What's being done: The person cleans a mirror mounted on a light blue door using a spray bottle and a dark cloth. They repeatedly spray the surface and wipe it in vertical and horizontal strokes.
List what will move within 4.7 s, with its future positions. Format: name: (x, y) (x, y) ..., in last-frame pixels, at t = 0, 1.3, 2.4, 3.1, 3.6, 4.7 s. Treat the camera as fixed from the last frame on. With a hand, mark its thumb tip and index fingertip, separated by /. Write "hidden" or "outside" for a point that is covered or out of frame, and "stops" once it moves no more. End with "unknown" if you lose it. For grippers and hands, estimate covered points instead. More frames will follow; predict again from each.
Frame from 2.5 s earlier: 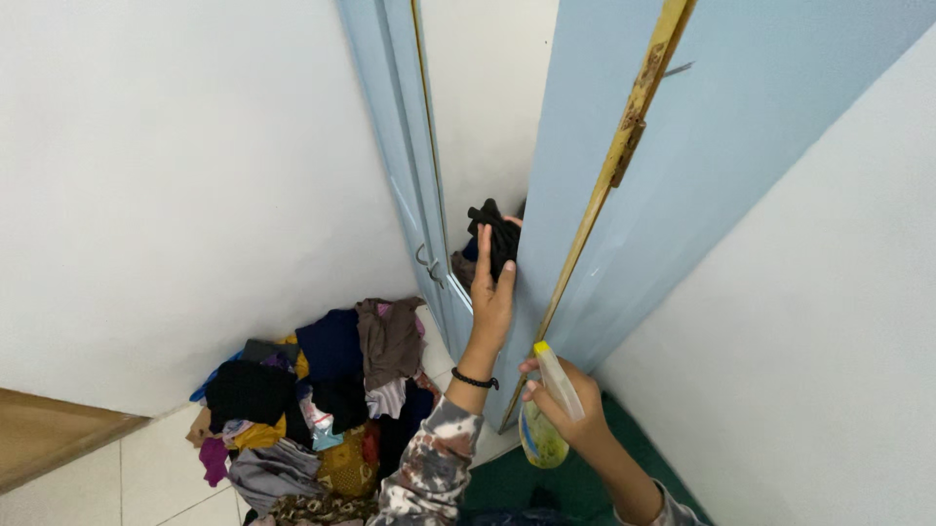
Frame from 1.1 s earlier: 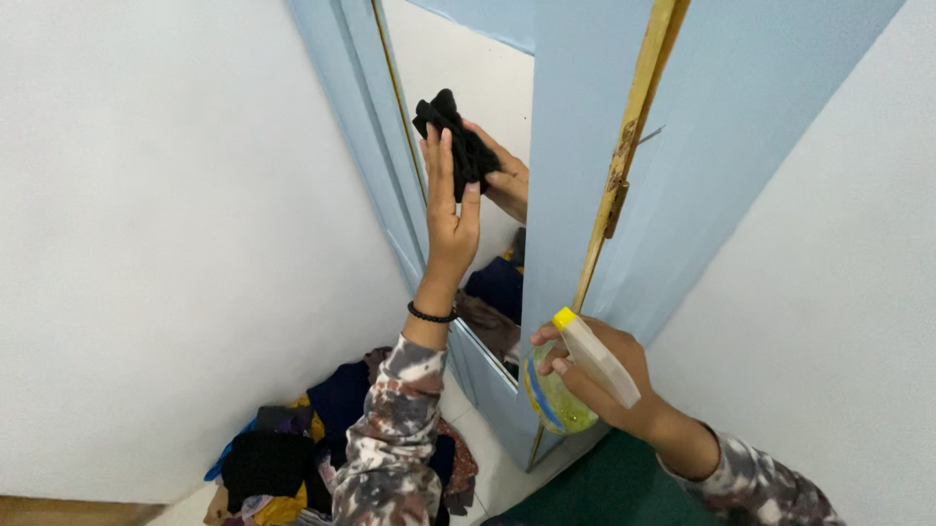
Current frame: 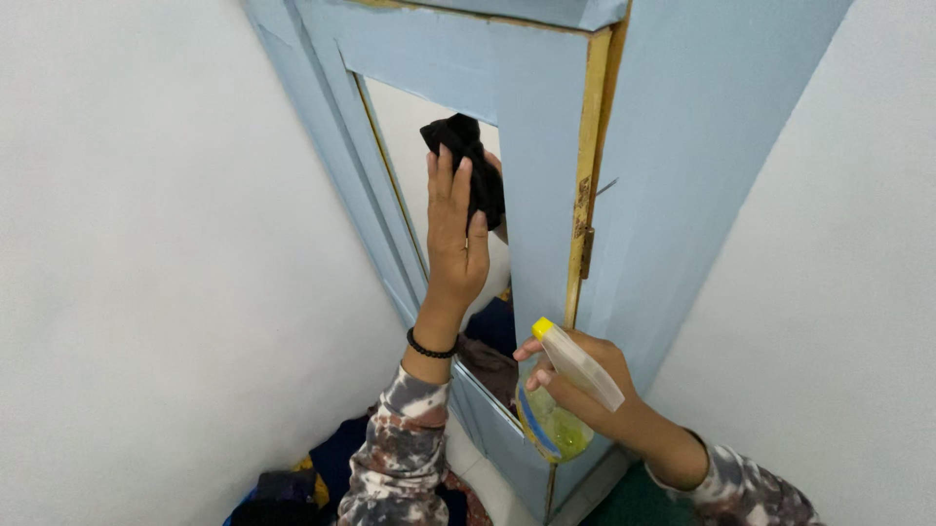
black cloth: (462, 172) (420, 151) (448, 217) (432, 241) (492, 255) (483, 249)
spray bottle with yellow nozzle: (562, 397) (566, 375) (568, 407) (548, 414) (530, 427) (554, 405)
left hand: (479, 209)/(466, 160) (440, 167)/(414, 126) (459, 235)/(441, 200) (447, 248)/(423, 222) (508, 289)/(505, 252) (506, 275)/(485, 239)
right hand: (544, 374)/(529, 350) (555, 351)/(544, 321) (566, 378)/(556, 348) (547, 382)/(544, 354) (533, 395)/(532, 371) (544, 376)/(539, 352)

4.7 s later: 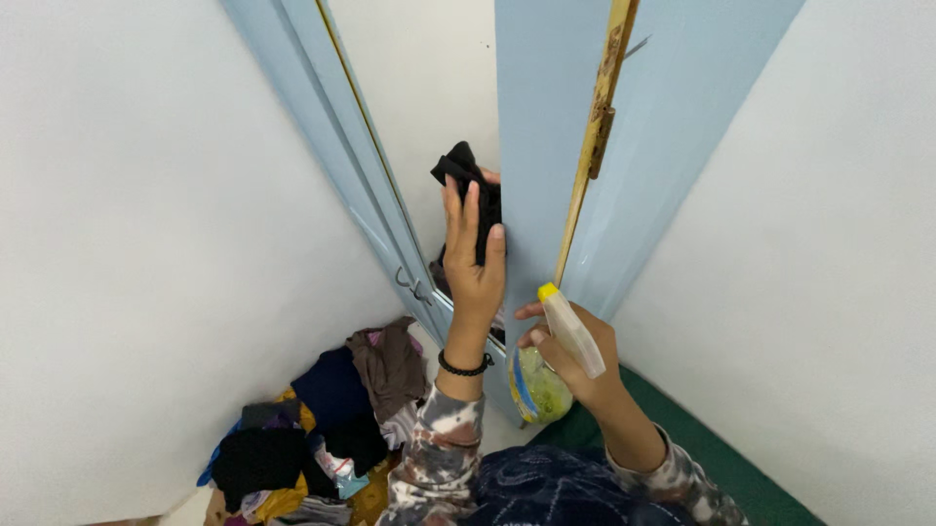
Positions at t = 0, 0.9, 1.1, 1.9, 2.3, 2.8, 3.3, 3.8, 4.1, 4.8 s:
black cloth: (471, 197) (506, 235) (506, 241) (494, 243) (494, 212) (489, 208) (424, 184) (419, 197) (471, 190) (439, 208)
left hand: (497, 227)/(473, 185) (510, 254)/(494, 211) (516, 256)/(493, 212) (501, 261)/(485, 220) (508, 235)/(478, 189) (500, 233)/(474, 187) (434, 203)/(404, 169) (435, 217)/(402, 180) (494, 227)/(473, 179) (450, 229)/(435, 190)
right hand: (539, 334)/(533, 308) (552, 339)/(542, 310) (550, 340)/(539, 312) (547, 344)/(538, 317) (551, 348)/(540, 315) (546, 343)/(536, 312) (533, 346)/(525, 314) (523, 351)/(516, 320) stops

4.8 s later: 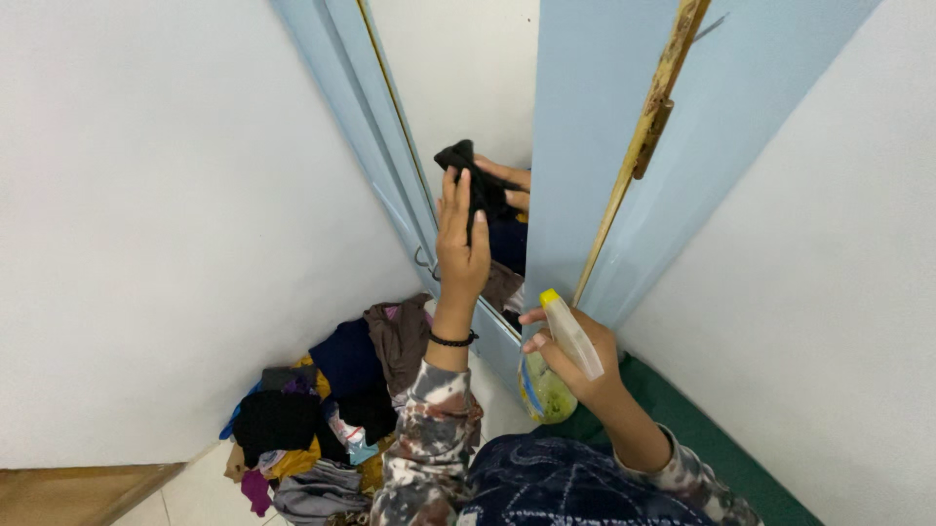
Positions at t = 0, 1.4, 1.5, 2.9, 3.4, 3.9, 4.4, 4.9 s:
black cloth: (468, 190) (464, 156) (475, 168) (514, 183) (528, 186) (473, 186) (520, 171) (480, 212)
spray bottle with yellow nozzle: (554, 364) (536, 319) (535, 318) (605, 330) (624, 333) (622, 344) (585, 368) (578, 368)
left hand: (477, 212)/(465, 171) (473, 195)/(474, 149) (485, 209)/(488, 166) (517, 204)/(513, 161) (530, 206)/(524, 166) (474, 196)/(455, 164) (539, 198)/(511, 149) (494, 229)/(466, 195)
right hand: (542, 340)/(537, 307) (516, 302)/(512, 276) (514, 303)/(506, 283) (578, 327)/(566, 308) (599, 332)/(580, 316) (601, 338)/(584, 317) (567, 360)/(549, 340) (560, 348)/(553, 323)

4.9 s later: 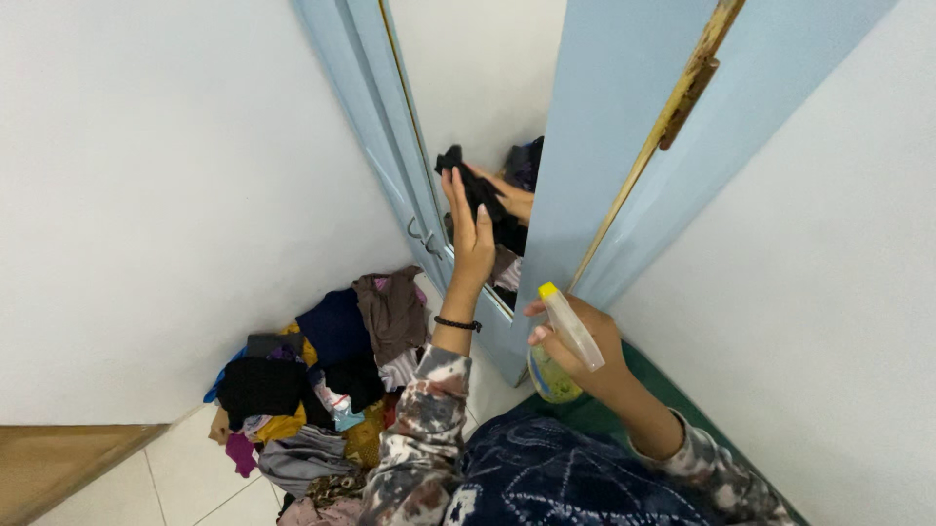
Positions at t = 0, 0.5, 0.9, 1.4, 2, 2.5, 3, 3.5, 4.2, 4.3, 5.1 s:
black cloth: (468, 187) (475, 193) (476, 194) (474, 183) (486, 201) (485, 183) (485, 220) (477, 169) (468, 233) (464, 220) (434, 154)
spray bottle with yellow nozzle: (559, 349) (546, 352) (540, 355) (553, 360) (555, 360) (557, 365) (556, 371) (559, 374) (562, 370) (561, 370) (566, 353)
left hand: (482, 205)/(454, 169) (498, 211)/(460, 172) (496, 205)/(459, 170) (497, 193)/(455, 155) (511, 206)/(466, 170) (518, 206)/(469, 157) (510, 232)/(468, 195) (509, 193)/(461, 144) (477, 235)/(452, 215) (477, 226)/(450, 202) (447, 165)/(418, 138)
right hand: (542, 329)/(536, 304) (532, 327)/(530, 298) (524, 328)/(519, 306) (538, 336)/(538, 306) (539, 339)/(536, 313) (541, 342)/(538, 317) (540, 347)/(537, 324) (543, 350)/(538, 328) (547, 348)/(543, 322) (546, 347)/(541, 322) (546, 336)/(543, 304)

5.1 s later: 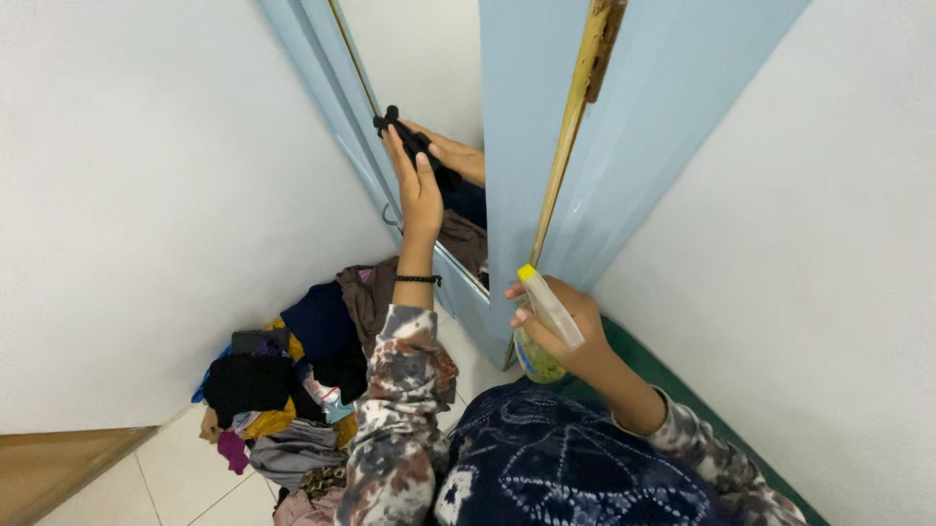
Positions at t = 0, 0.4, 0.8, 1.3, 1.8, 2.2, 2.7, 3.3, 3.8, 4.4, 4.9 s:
black cloth: (407, 142) (437, 206) (436, 165) (433, 183) (461, 223) (459, 168) (452, 192) (460, 224) (449, 197) (462, 243) (437, 181)
spray bottle with yellow nozzle: (543, 330) (534, 321) (531, 329) (526, 329) (521, 342) (518, 345) (514, 346) (502, 344) (497, 339) (499, 338) (501, 332)
left hand: (420, 152)/(390, 126) (443, 205)/(425, 193) (454, 173)/(418, 146) (450, 185)/(418, 165) (472, 221)/(442, 202) (468, 194)/(446, 139) (449, 201)/(430, 166) (450, 216)/(441, 192) (457, 205)/(442, 164) (460, 235)/(443, 217) (443, 191)/(422, 155)
right hand: (523, 314)/(518, 284) (516, 305)/(508, 271) (512, 311)/(503, 283) (509, 308)/(502, 282) (505, 317)/(500, 289) (503, 322)/(499, 296) (503, 320)/(499, 297) (492, 317)/(491, 294) (490, 310)/(488, 290) (493, 310)/(491, 290) (494, 304)/(494, 284)

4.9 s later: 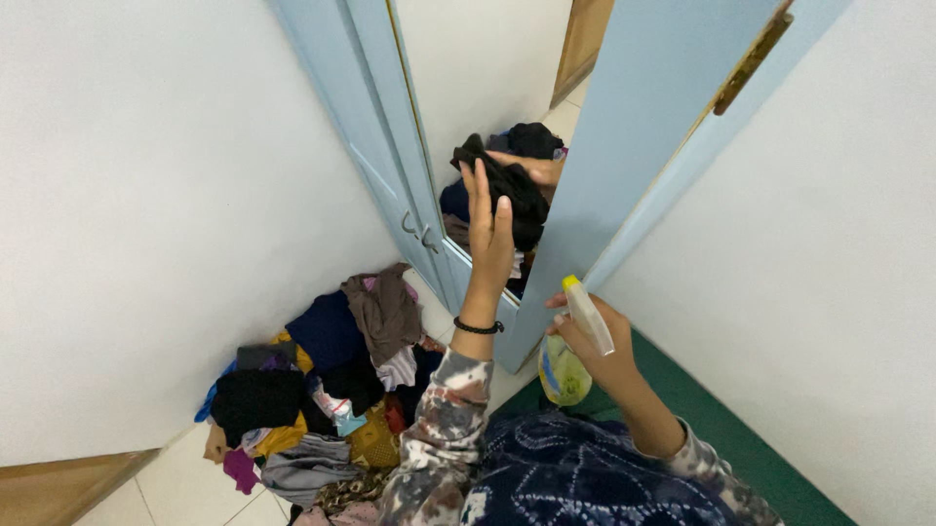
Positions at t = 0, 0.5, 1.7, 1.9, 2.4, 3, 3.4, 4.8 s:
black cloth: (496, 190) (493, 225) (507, 212) (507, 240) (501, 241) (493, 228) (500, 273) (497, 266)
spray bottle with yellow nozzle: (569, 348) (573, 346) (569, 341) (568, 343) (571, 345) (573, 343) (592, 345) (581, 356)
left hand: (504, 200)/(479, 163) (496, 219)/(465, 199) (517, 214)/(484, 183) (513, 243)/(486, 216) (507, 240)/(478, 215) (497, 225)/(468, 204) (496, 262)/(481, 253) (496, 255)/(482, 245)
right hand: (561, 319)/(557, 297) (563, 316)/(557, 297) (561, 314)/(556, 295) (559, 317)/(555, 297) (560, 317)/(558, 297) (566, 318)/(562, 296) (582, 323)/(576, 299) (574, 330)/(572, 308)

